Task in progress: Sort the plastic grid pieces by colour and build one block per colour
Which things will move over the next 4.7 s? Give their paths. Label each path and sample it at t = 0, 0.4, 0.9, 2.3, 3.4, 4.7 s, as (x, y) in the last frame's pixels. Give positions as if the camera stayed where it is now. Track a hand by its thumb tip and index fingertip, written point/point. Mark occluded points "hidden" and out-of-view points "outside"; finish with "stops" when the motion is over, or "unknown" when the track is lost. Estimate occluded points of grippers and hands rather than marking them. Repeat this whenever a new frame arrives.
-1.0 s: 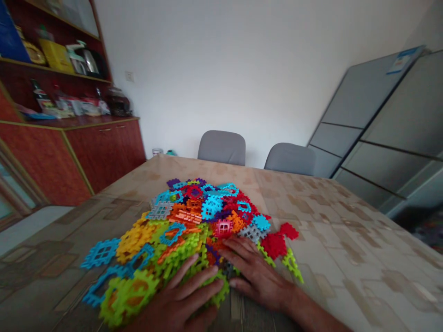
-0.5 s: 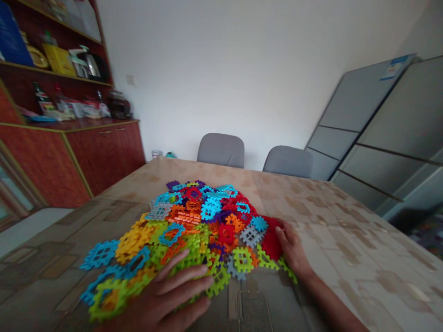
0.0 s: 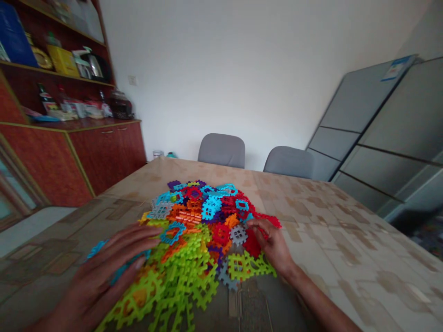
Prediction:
green arch grid piece: hidden hidden (175, 326) (175, 326) outside outside
left hand: (139, 265)/(158, 248) (149, 273)/(161, 245) unknown
right hand: (253, 228)/(245, 226) (220, 243)/(213, 226) (243, 258)/(235, 240) (206, 295)/(204, 301) outside outside/(227, 323)

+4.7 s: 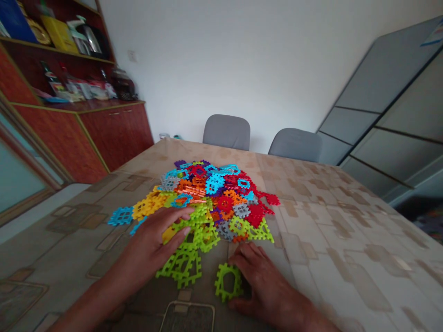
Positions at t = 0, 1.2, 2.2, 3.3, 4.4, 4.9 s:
left hand: (189, 226)/(193, 215) (169, 278)/(194, 253) (164, 273)/(190, 251) (179, 276)/(191, 250) (212, 297)/(222, 262) (195, 244)/(205, 238)
right hand: (228, 315)/(226, 270) (238, 311)/(228, 267) (233, 318)/(231, 273) (234, 320)/(228, 274) (243, 278)/(237, 265) (226, 258)/(216, 245)

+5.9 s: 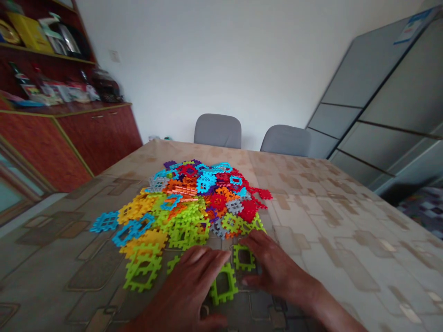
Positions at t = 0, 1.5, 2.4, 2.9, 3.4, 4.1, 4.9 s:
green arch grid piece: (223, 285) (223, 285) (223, 285) (223, 285) (223, 285) (222, 283) (233, 275)
green arch grid piece: (244, 257) (245, 268) (245, 271) (245, 271) (246, 273) (223, 280) (233, 273)
left hand: (222, 327)/(231, 257) (186, 226)/(196, 217) (206, 239)/(209, 242) (222, 281)/(241, 275) (184, 253)/(194, 243) (167, 269)/(179, 257) (168, 293)/(199, 259)
right hand: (246, 282)/(237, 248) (255, 287)/(240, 256) (248, 264)/(241, 252) (239, 312)/(228, 257) (256, 301)/(240, 261) (231, 307)/(225, 275) (238, 306)/(230, 265)

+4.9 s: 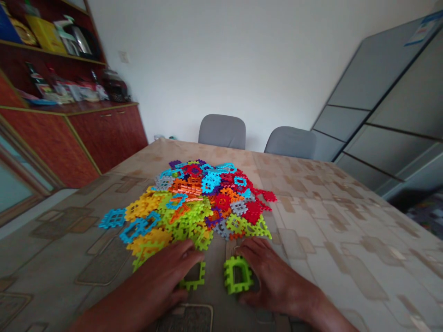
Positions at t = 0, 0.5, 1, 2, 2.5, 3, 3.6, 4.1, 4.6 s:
green arch grid piece: (237, 277) (239, 277) (239, 277) (238, 279) (262, 265) (265, 264) stops
green arch grid piece: (237, 274) (239, 274) (238, 275) (238, 277) (262, 263) (264, 262) hidden hidden hidden
green arch grid piece: (192, 273) (221, 272) (238, 273) (238, 275) (262, 261) (265, 261) stops
green window grid piece: hidden hidden hidden hidden hidden hidden hidden (198, 246) (210, 265)
left hand: (173, 291)/(203, 259) (200, 283)/(236, 246) (226, 296)/(247, 248) (193, 224)/(203, 207) (187, 221)/(194, 208) (194, 234)/(205, 226) (192, 241)/(201, 206) (200, 242)/(205, 241) (208, 269)/(224, 246)
right hand: (242, 307)/(235, 266) (258, 261)/(253, 247) (270, 247)/(265, 243) (235, 318)/(220, 256) (267, 287)/(243, 244) (261, 281)/(249, 241) (257, 261)/(248, 240) (258, 258)/(248, 241) (259, 256)/(246, 240)

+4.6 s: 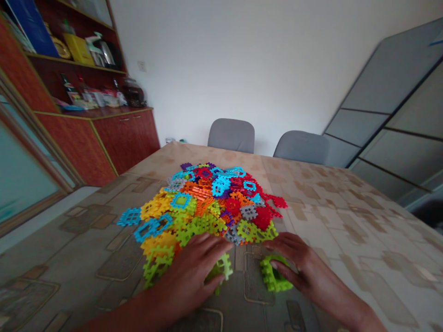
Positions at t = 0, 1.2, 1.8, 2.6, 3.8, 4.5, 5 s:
green window grid piece: (220, 269) (236, 279) (238, 269) (237, 268) (235, 274) stops
green window grid piece: hidden hidden (217, 292) (234, 269) (234, 276) hidden hidden
left hand: (218, 273)/(234, 251) (221, 290)/(244, 278) (206, 320)/(234, 275) (226, 276)/(250, 256) (236, 290)/(249, 258) (184, 228)/(194, 219) (186, 242)/(203, 221)
right hand: (270, 264)/(257, 246) (271, 263)/(258, 249) (273, 260)/(262, 249) (277, 254)/(266, 244) (272, 288)/(261, 250) (272, 263)/(262, 248) (273, 262)/(262, 249)

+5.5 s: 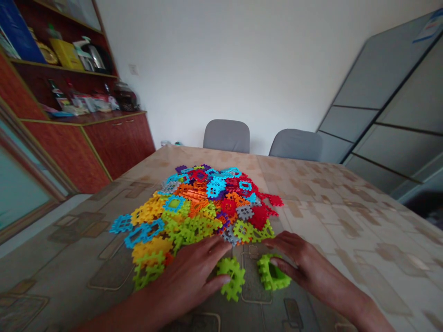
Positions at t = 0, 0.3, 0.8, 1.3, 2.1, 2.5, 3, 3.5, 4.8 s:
yellow grid piece: hidden hidden hidden hidden (176, 230) (174, 223) (153, 209) hidden hidden
green window grid piece: hidden hidden hidden (243, 230) (243, 230) (243, 230) (243, 230) (244, 232) (228, 275)
left hand: (221, 282)/(234, 251) (224, 313)/(244, 277) (225, 298)/(235, 250) (153, 261)/(172, 244) (180, 232)/(189, 229) (183, 229)/(184, 227) (168, 209)/(172, 206) (236, 240)/(249, 230) (216, 293)/(234, 258)
right hand: (269, 261)/(257, 247) (270, 261)/(258, 245) (270, 262)/(258, 245) (271, 259)/(260, 246) (269, 260)/(258, 248) (269, 260)/(259, 248) (273, 254)/(262, 243) (277, 248)/(264, 241) (275, 274)/(264, 247)

